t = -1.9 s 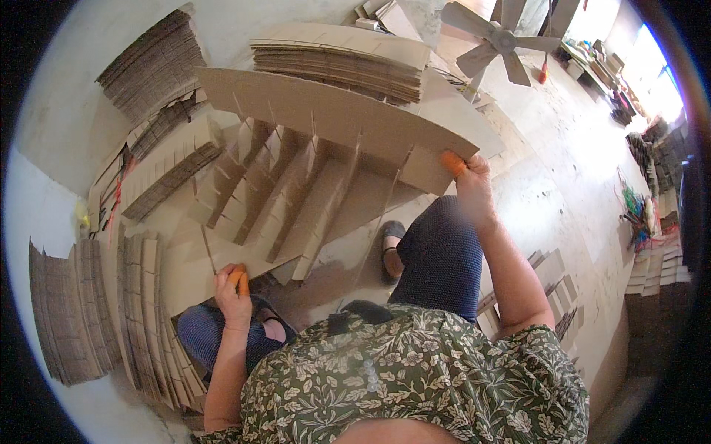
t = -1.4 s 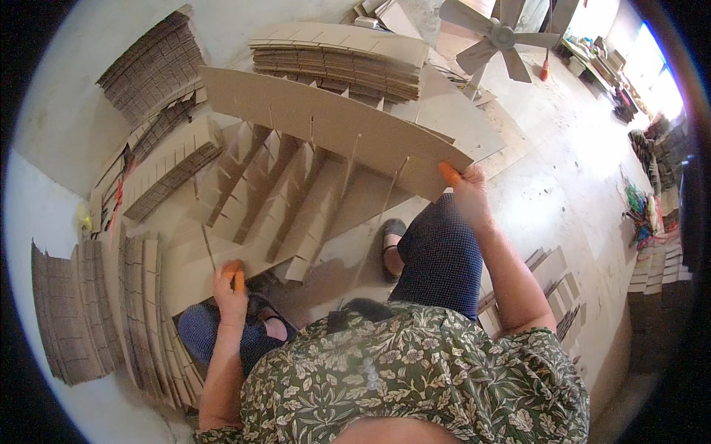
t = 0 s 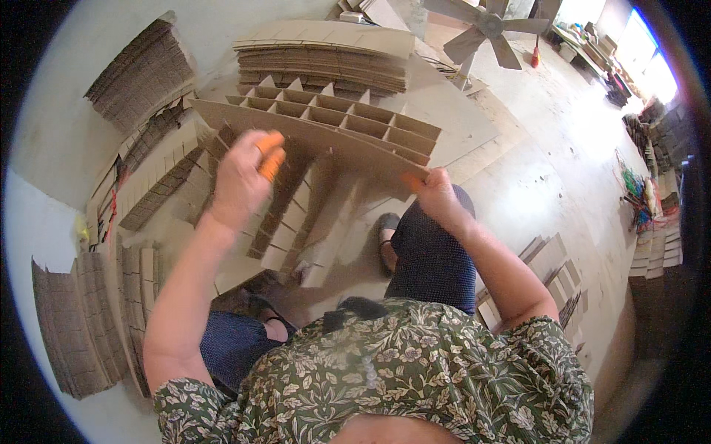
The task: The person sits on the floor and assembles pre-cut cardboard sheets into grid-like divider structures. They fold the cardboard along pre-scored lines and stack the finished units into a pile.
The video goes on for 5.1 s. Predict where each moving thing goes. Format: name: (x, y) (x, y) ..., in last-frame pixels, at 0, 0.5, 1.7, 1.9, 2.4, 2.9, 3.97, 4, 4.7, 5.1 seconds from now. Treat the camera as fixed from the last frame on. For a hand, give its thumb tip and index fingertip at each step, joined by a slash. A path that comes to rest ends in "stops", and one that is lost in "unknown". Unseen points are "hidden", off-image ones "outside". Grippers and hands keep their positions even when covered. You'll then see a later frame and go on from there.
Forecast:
cardboard divider grid: (311, 166) (311, 166) (300, 163) (295, 160) (299, 153) (289, 165) (280, 177) stops
long slotted cardboard strip: (311, 142) (306, 140) (304, 144) (298, 132) (303, 128) (287, 142) hidden hidden hidden hidden
long slotted cardboard strip: hidden hidden hidden hidden (137, 326) (145, 307) (313, 97) (314, 99) (300, 141) (306, 152)
left hand: (279, 155)/(279, 139) (303, 212)/(297, 204) (256, 209)/(245, 201) (168, 232)/(151, 223) (132, 281)/(127, 281) (146, 281)/(149, 283) (291, 281)/(288, 270) (293, 281)/(291, 271) (301, 283)/(302, 275) (303, 284)/(303, 275)
right hand: (404, 179)/(401, 170) (396, 177)/(377, 147) (328, 153)/(318, 150) (348, 144)/(323, 133) (350, 132)/(331, 122) (331, 168)/(316, 159) (434, 161)/(429, 150) (431, 164)/(426, 154) (410, 174)/(407, 161) (405, 181)/(402, 170)

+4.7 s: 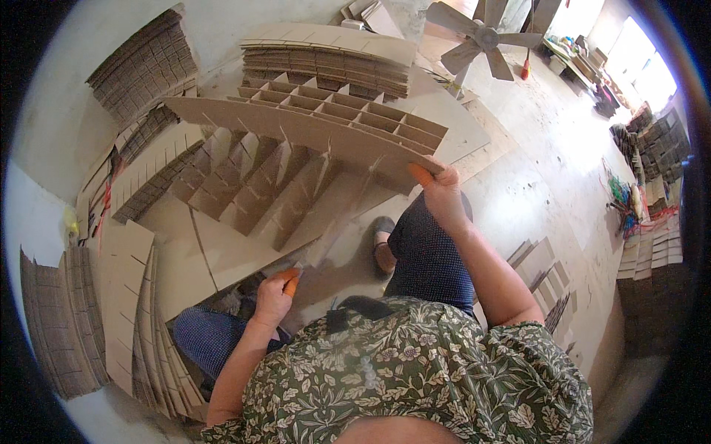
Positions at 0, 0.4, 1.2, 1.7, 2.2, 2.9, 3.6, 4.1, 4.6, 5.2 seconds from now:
cardboard divider grid: (311, 161) (311, 161) (316, 154) (307, 153) (296, 162) stops
long slotted cardboard strip: (306, 133) (309, 145) (318, 153) (321, 146) hidden hidden hidden hidden hidden hidden
long slotted cardboard strip: (124, 300) (124, 300) (124, 300) (123, 307) (117, 303) (299, 107) (313, 131) (295, 131) (294, 131) (301, 153)
left hand: (295, 280)/(295, 272) (296, 281)/(297, 273) (272, 276)/(270, 267) (160, 249)/(130, 237) (141, 228)/(137, 223) (288, 262)/(281, 245) (286, 264)/(287, 252) (292, 263)/(291, 251) (291, 262)/(291, 251) (272, 257)/(269, 244)
right hand: (410, 169)/(407, 158) (404, 177)/(401, 166) (415, 187)/(418, 185) (409, 180)/(410, 174) (444, 183)/(443, 168) (446, 160)/(440, 150) (423, 171)/(420, 164) (421, 169)/(421, 159) (420, 171)/(421, 164) (410, 182)/(410, 174)

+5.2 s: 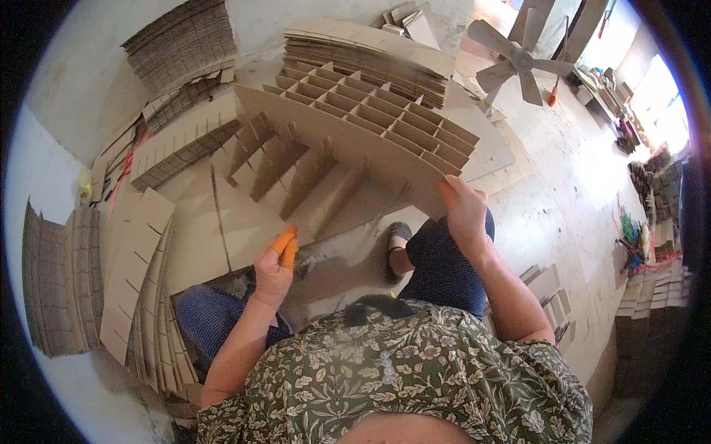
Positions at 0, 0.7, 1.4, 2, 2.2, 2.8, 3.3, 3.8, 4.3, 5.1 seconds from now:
long slotted cardboard strip: (132, 270) (132, 270) (131, 276) (131, 271) (131, 271) (132, 276) (130, 275) (123, 278) (171, 207) (352, 113)
stack of short slotted cardboard strips: (184, 142) (184, 142) (184, 142) (183, 148) (160, 157) stops
left hand: (294, 244)/(292, 231) (274, 241)/(275, 226) (173, 217)/(156, 204) (250, 149)/(250, 130) (214, 162)/(211, 148) (181, 249)/(161, 234) (179, 216)/(167, 209) (161, 192)/(158, 196) (281, 232)/(277, 206) (297, 249)/(297, 236)
right hand: (441, 189)/(441, 181) (442, 193)/(443, 191) (439, 188)/(441, 188) (444, 197)/(443, 193) (436, 194)/(437, 187) (447, 192)/(456, 168) (463, 204)/(470, 184) (423, 214)/(418, 205) (345, 199)/(332, 200) (453, 178)/(450, 167)

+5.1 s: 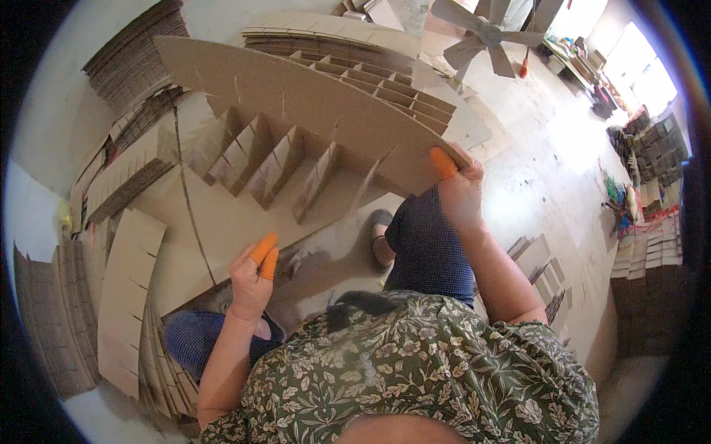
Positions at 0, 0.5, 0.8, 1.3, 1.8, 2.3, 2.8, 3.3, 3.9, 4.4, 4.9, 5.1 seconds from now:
long slotted cardboard strip: (311, 100) (312, 126) (305, 141) (294, 151) (286, 166) hidden hidden hidden hidden hidden hidden hidden
long slotted cardboard strip: (126, 300) (126, 300) (126, 300) (126, 300) (122, 301) (173, 223) (283, 122) (288, 137) (276, 160) (275, 171) (267, 176) hidden
left hand: (275, 251)/(274, 238) (290, 256)/(289, 246) (292, 254)/(291, 243) (279, 247)/(277, 234) (160, 241)/(142, 227) (248, 245)/(248, 222) (265, 243)/(259, 226) (262, 238)/(260, 226) (264, 238)/(261, 225) (242, 238)/(236, 223) (151, 244)/(143, 237) (145, 231)/(139, 220)
right hand: (428, 157)/(423, 146) (415, 165)/(413, 155) (407, 172)/(405, 166) (397, 187)/(395, 174) (403, 181)/(389, 161) (315, 185)/(301, 197) (420, 170)/(418, 163) (402, 182)/(401, 175) (389, 189)/(390, 182) (388, 197)/(389, 194) (391, 197)/(392, 187) (383, 198)/(385, 171)

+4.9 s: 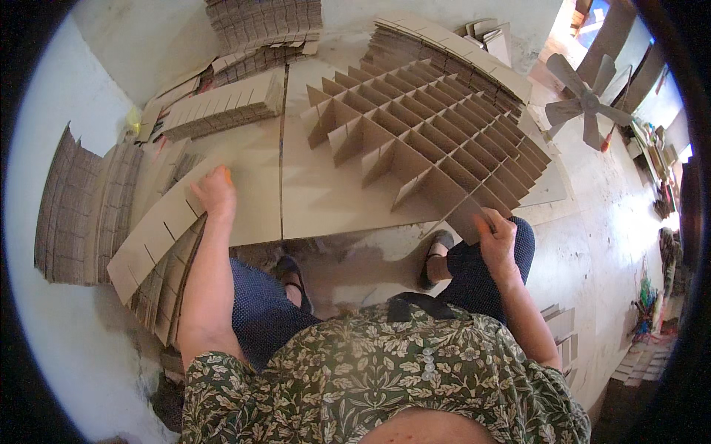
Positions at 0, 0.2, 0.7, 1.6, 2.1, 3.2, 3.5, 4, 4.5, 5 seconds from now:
cardboard divider grid: (428, 133) (434, 135) (434, 135) (434, 135) (424, 133) (503, 191) (637, 291) (612, 401) (568, 442) outside
long slotted cardboard strip: (167, 228) (188, 204) (429, 115) (397, 161) (381, 159) hidden hidden hidden hidden hidden
left hand: (227, 177)/(221, 168) (235, 160)/(233, 147) (362, 220)/(360, 196) (326, 190)/(327, 177) (318, 178)/(317, 165) (392, 248)/(400, 231) (361, 227)/(366, 218) (346, 227)/(351, 219) (313, 235)/(315, 232) (319, 239)/(321, 236)
right hand: (477, 217)/(481, 209) (480, 214)/(488, 192) (513, 187)/(505, 172) (475, 215)/(476, 208) (476, 186)/(494, 157) (532, 197)/(524, 184) (637, 298)/(645, 281) (565, 428)/(574, 426) outside outside

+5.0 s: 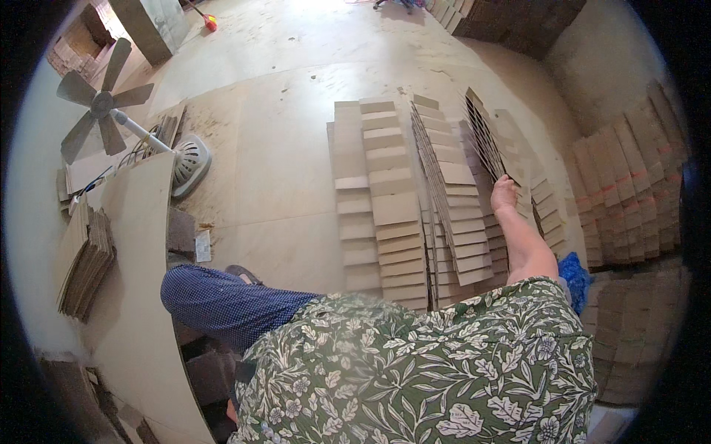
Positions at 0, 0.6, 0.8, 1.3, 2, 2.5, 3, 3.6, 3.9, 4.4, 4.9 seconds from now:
cardboard divider grid: (497, 161) (489, 179) (469, 165) (469, 165) (469, 165) hidden hidden hidden hidden hidden hidden
long slotted cardboard strip: hidden hidden hidden (55, 254) (54, 238) (57, 275) (108, 345) (115, 353) (115, 369) (136, 381) (106, 346)
long slotted cardboard strip: hidden hidden hidden hidden hidden (55, 283) (107, 354) (114, 362) (105, 391) stops
left hand: (245, 381)/(244, 379) (245, 376)/(244, 374) (246, 380)/(245, 378) (207, 395)/(202, 389) (237, 399)/(231, 396) (221, 393)/(219, 387) (174, 355)/(150, 350) (156, 340)/(149, 339) (164, 361)/(153, 357) (151, 434)/(137, 441) (137, 436)/(130, 437)
right hand: (500, 180)/(505, 182) (480, 209)/(487, 200) (472, 205)/(477, 198) (358, 172)/(355, 167) (88, 219)/(82, 209) (100, 267)/(98, 263) (159, 329)/(151, 323) (141, 297)/(133, 284) (140, 317)/(150, 323) (156, 331)/(161, 333) (148, 307)/(150, 309)

